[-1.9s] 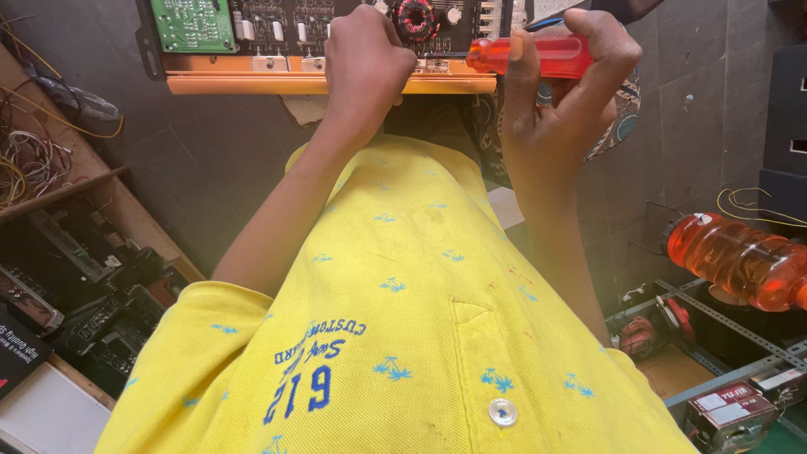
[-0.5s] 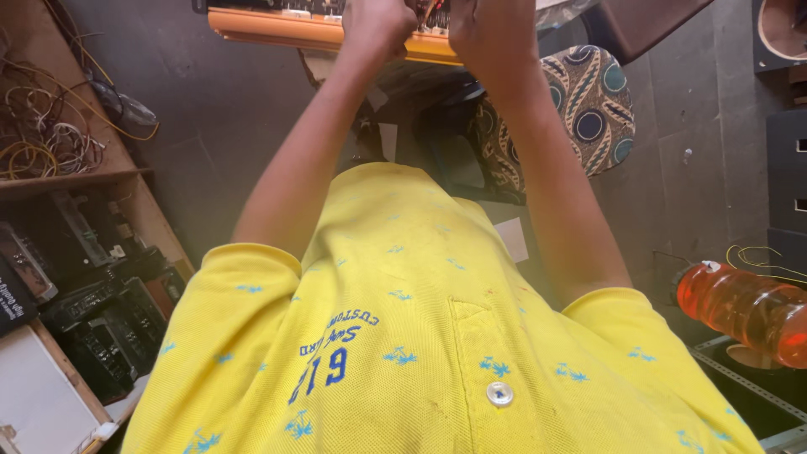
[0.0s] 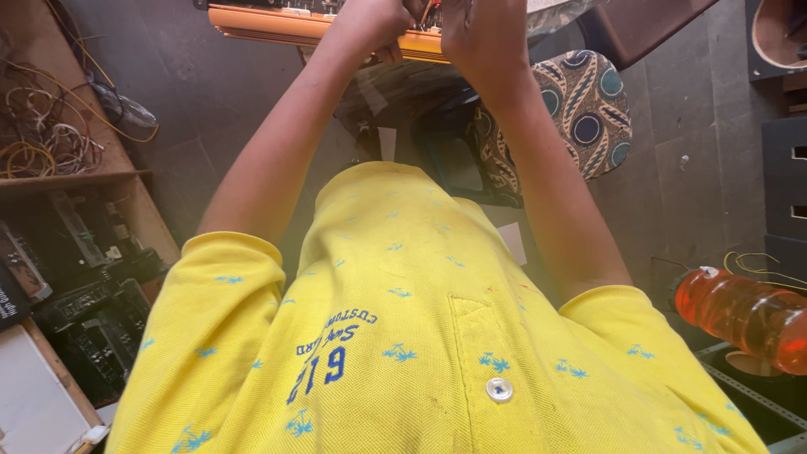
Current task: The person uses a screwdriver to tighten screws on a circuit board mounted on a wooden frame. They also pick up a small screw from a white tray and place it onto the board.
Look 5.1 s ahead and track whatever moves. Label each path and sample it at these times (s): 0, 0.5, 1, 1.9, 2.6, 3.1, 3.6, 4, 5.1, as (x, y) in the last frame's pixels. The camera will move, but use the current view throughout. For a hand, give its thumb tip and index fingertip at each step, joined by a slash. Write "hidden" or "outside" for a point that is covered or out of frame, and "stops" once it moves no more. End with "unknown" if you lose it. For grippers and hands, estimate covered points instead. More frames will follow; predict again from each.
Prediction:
left hand: (408, 17)/(418, 24) (410, 29)/(415, 31) (404, 48)/(421, 48) (422, 83)/(410, 54) (420, 78)/(415, 46) (417, 75)/(416, 47) (418, 75)/(416, 45) (418, 70)/(422, 38) (421, 78)/(416, 46)

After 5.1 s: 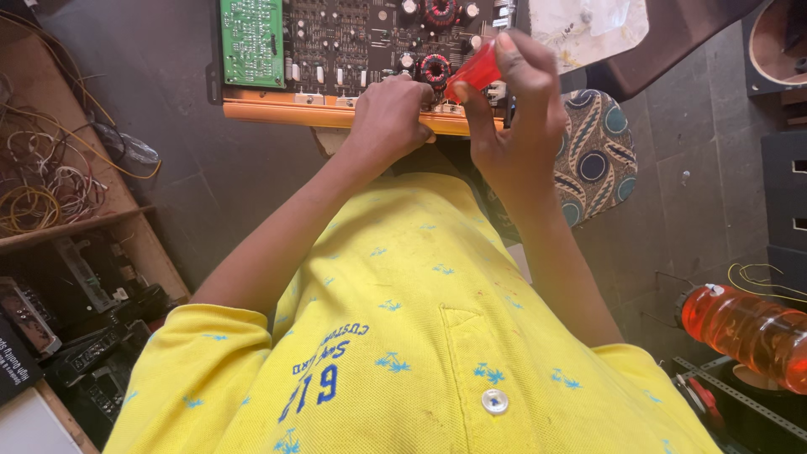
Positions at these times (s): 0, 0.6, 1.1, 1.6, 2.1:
right hand: (455, 85)/(499, 50) (461, 66)/(512, 21) (442, 81)/(487, 45) (444, 80)/(501, 42) (453, 80)/(497, 52)

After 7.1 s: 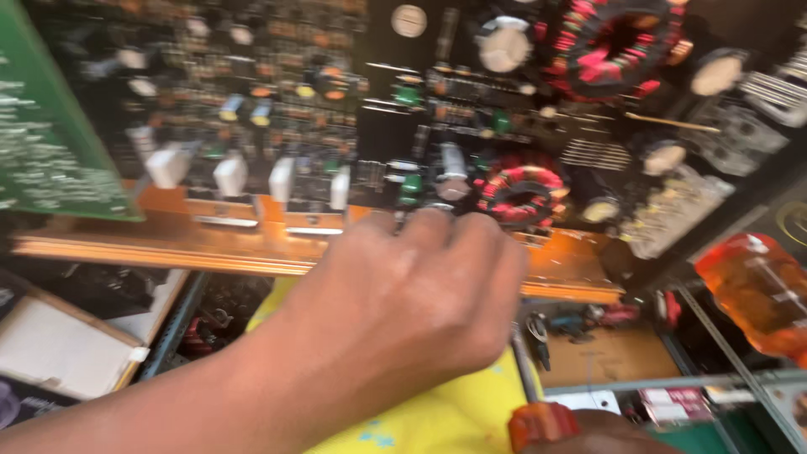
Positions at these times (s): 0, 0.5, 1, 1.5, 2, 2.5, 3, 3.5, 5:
red-handled screwdriver: hidden (532, 417) (520, 402) (520, 411) (515, 365) outside outside outside outside
left hand: (451, 284)/(446, 278) (447, 286)/(443, 281) (447, 287)/(440, 283) (449, 289)/(450, 279) (436, 271)/(452, 251) (453, 259)/(445, 229) (453, 219)/(458, 205) (460, 225)/(462, 213) (504, 132)/(488, 132)

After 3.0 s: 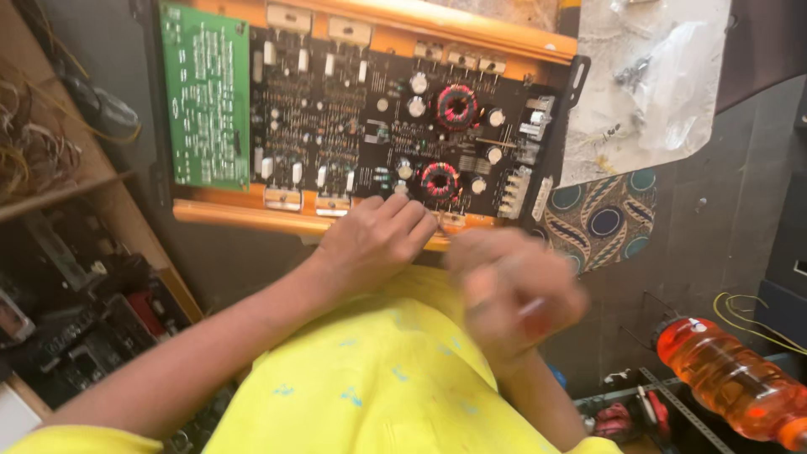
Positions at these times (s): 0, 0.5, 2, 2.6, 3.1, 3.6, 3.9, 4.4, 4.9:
red-handled screwdriver: (523, 309) (474, 338) (686, 322) (671, 301) (422, 299) (403, 267) (393, 264) (415, 264) (396, 266)
left hand: (414, 235)/(417, 223) (419, 235)/(419, 225) (425, 147)/(417, 143) (372, 258)/(338, 203) (384, 244)/(357, 219) (400, 249)/(373, 227) stops
right hand: (479, 271)/(491, 293) (422, 303)/(451, 314) (776, 291)/(738, 336) (798, 419)/(749, 387) (408, 346)/(438, 346) (409, 328)/(435, 334) (399, 326)/(425, 333) (449, 310)/(466, 320) (412, 310)/(434, 321)

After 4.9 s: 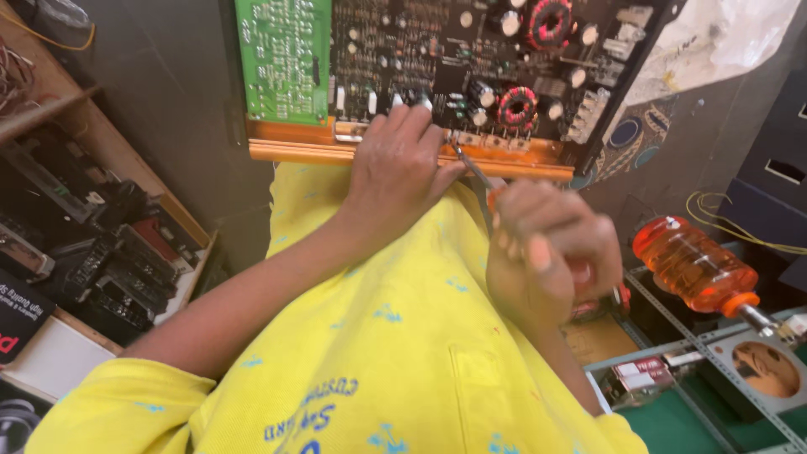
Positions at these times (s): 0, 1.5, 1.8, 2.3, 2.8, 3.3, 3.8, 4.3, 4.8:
red-handled screwdriver: (499, 202) (475, 194) (472, 193) (494, 219) (518, 220) (525, 206) (501, 216) (478, 219) (463, 223)
left hand: (460, 172)/(433, 149) (464, 169)/(437, 154) (455, 168)/(437, 150) (416, 150)/(430, 131) (435, 112)/(467, 114) (436, 104)/(465, 113) (444, 116)/(447, 98) (425, 132)/(423, 114) (425, 136)/(423, 121)
right hand: (527, 244)/(534, 250) (541, 307)/(501, 233) (553, 329)/(499, 252) (525, 326)/(530, 247) (526, 252)/(586, 245) (538, 225)/(587, 225) (501, 240)/(548, 244) (419, 276)/(473, 276) (421, 282)/(458, 287)

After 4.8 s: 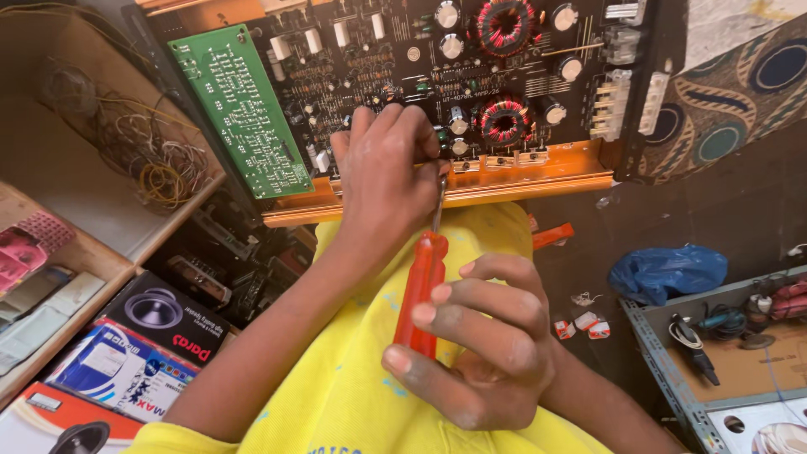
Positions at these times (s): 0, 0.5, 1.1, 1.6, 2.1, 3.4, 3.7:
red-handled screwdriver: (425, 277) (433, 272) (450, 252) (464, 224) (521, 231) (481, 190) hidden
left hand: (438, 163)/(426, 153) (416, 151)/(414, 141) (422, 132)/(426, 122) (444, 114)/(444, 104) (478, 108)/(472, 79) (468, 141)/(455, 107) (442, 123)/(435, 112)
right hand: (390, 341)/(398, 358) (404, 309)/(430, 364) (435, 251)/(438, 280) (447, 224)/(467, 256) (545, 260)/(554, 243) (523, 246)/(521, 215) (460, 236)/(462, 222)

